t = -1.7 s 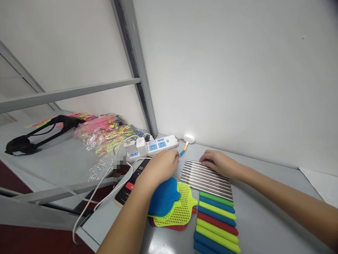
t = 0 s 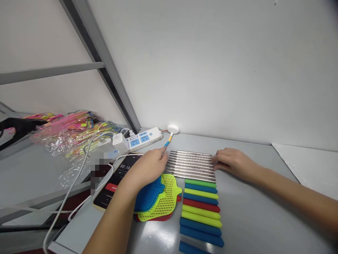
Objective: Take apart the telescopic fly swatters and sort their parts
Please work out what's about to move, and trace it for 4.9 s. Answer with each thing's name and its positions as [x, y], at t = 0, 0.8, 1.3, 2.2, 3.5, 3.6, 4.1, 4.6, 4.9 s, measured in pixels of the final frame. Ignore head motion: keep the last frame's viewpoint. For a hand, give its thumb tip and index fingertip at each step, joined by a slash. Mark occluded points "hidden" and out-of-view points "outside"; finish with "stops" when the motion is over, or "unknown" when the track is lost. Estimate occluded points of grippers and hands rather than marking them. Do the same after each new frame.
left hand: [169, 153]/[171, 158] [165, 149]/[166, 157] [167, 150]/[169, 150] [171, 150]/[174, 149] outside/[191, 253] outside/[192, 252] outside/[192, 253] outside outside/[240, 234]
right hand: [214, 166]/[213, 165] [218, 163]/[215, 166] [199, 155]/[196, 154] [216, 175]/[216, 154] [229, 238]/[223, 193] outside/[228, 206] outside/[255, 247] outside/[248, 224] outside/[252, 221]

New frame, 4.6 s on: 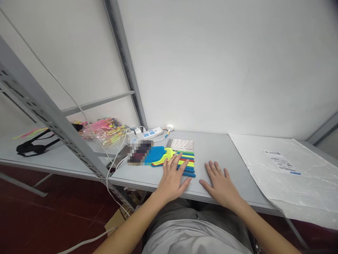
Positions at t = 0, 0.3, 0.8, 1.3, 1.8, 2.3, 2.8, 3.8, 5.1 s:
silver telescopic rod: [181, 140] [181, 140] [181, 140] [181, 140] [181, 140] [181, 139] [183, 137] [229, 154] [235, 137]
blue handle grip: [187, 174] [187, 174] [187, 174] [190, 177] [192, 174] [189, 176] [191, 174] [194, 169] [199, 152]
left hand: [188, 175]/[188, 160] [197, 168]/[195, 152] [193, 174]/[189, 167] [194, 179]/[192, 177] [193, 174]/[192, 174] [190, 171]/[186, 172] [196, 178]/[191, 178] [194, 169]/[196, 168] [200, 148]/[203, 156]
right hand: [200, 179]/[205, 162] [196, 176]/[203, 155] [197, 177]/[199, 162] [197, 177]/[199, 163] [202, 155]/[203, 149] [176, 137]/[177, 138] [181, 137]/[182, 137] [227, 154]/[227, 155] [235, 125]/[228, 133]

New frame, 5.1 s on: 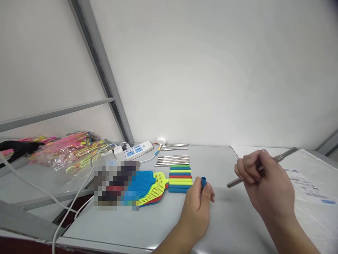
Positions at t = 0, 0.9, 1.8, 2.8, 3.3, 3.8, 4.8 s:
silver telescopic rod: [261, 168] [225, 161] hidden hidden hidden [200, 176] [210, 180]
blue handle grip: [203, 184] [210, 194] hidden hidden hidden hidden [193, 196]
silver telescopic rod: [175, 145] [175, 145] [175, 146] [177, 153] [177, 152] [181, 152] [181, 152]
left hand: [208, 183]/[212, 195] [216, 192]/[217, 202] unknown
right hand: [262, 151]/[253, 165] [222, 143]/[217, 161] [185, 148]/[183, 150] [173, 150]/[174, 151] [182, 150]/[180, 154] [206, 148]/[198, 152] [214, 172]/[213, 177]

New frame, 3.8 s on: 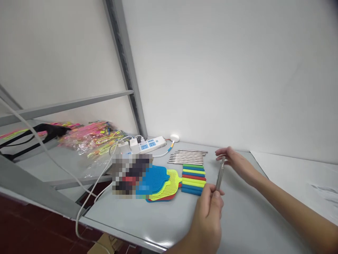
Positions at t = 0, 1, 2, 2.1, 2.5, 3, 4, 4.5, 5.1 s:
silver telescopic rod: [219, 180] [231, 186] [234, 178] [235, 179] [235, 181] [234, 177] [233, 180] stops
blue handle grip: hidden [212, 200] [224, 186] [225, 187] [226, 194] [228, 186] [229, 191] stops
left hand: [218, 190]/[223, 196] [186, 170]/[204, 173] [215, 192]/[220, 191] [218, 196]/[223, 191] [215, 191]/[224, 195] [221, 195]/[222, 191] [225, 195]/[232, 189] [224, 196]/[230, 186] [223, 198]/[229, 187]
right hand: [226, 150]/[214, 153] [234, 178]/[233, 183] [237, 169]/[236, 174] [237, 169]/[236, 174] [236, 171]/[233, 177] [236, 169]/[236, 174] [234, 171]/[231, 179] stops

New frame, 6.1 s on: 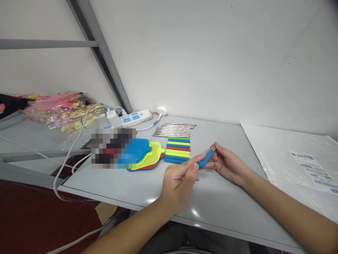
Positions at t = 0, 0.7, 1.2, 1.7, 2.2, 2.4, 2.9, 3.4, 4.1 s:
silver telescopic rod: [212, 150] [212, 151] [207, 156] [208, 164] [208, 163] [220, 150] [239, 145] [238, 147] [230, 141]
blue handle grip: [205, 159] [202, 162] [186, 164] [186, 168] [190, 168] [205, 162] [228, 154] [227, 155] [227, 150]
left hand: [196, 165]/[206, 156] [193, 162]/[202, 163] [168, 144]/[182, 149] [158, 142]/[185, 150] [181, 146]/[192, 155] [204, 169]/[207, 164] [214, 189]/[219, 186] [214, 184]/[216, 182] [163, 150]/[168, 151]
right hand: [216, 142]/[213, 151] [215, 143]/[213, 152] [213, 150]/[213, 155] [208, 163]/[212, 165] [205, 162]/[209, 165] [222, 144]/[218, 150] [238, 140]/[234, 149] [233, 144]/[224, 150] [218, 147]/[219, 153]

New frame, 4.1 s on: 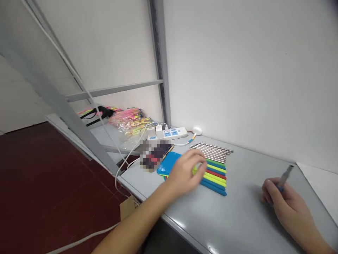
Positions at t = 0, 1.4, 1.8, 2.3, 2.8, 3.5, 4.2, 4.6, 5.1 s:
silver telescopic rod: [284, 179] [238, 186] [253, 183] [246, 186] [243, 188] [259, 194] [266, 184] [252, 201] [242, 206]
blue handle grip: [279, 190] [255, 196] [266, 195] [262, 197] [260, 199] [268, 209] [271, 203] [266, 213] [259, 216]
blue mesh swatter head: [170, 163] [187, 185] [204, 207] [205, 202] [205, 200] [212, 206] [226, 177] [211, 176] [196, 174]
left hand: [207, 170]/[210, 171] [187, 156]/[192, 162] [220, 176]/[239, 214] [207, 173]/[241, 193] [214, 177]/[244, 201] [239, 206]/[249, 227] [238, 197]/[236, 214] [227, 192]/[223, 203] [210, 186]/[207, 185]
right hand: [266, 182]/[266, 191] [245, 193]/[242, 194] [252, 189]/[257, 199] [248, 192]/[248, 195] [247, 195]/[247, 197] [243, 207]/[240, 205] [250, 199]/[254, 201] [247, 209]/[244, 212] [242, 211]/[237, 209]

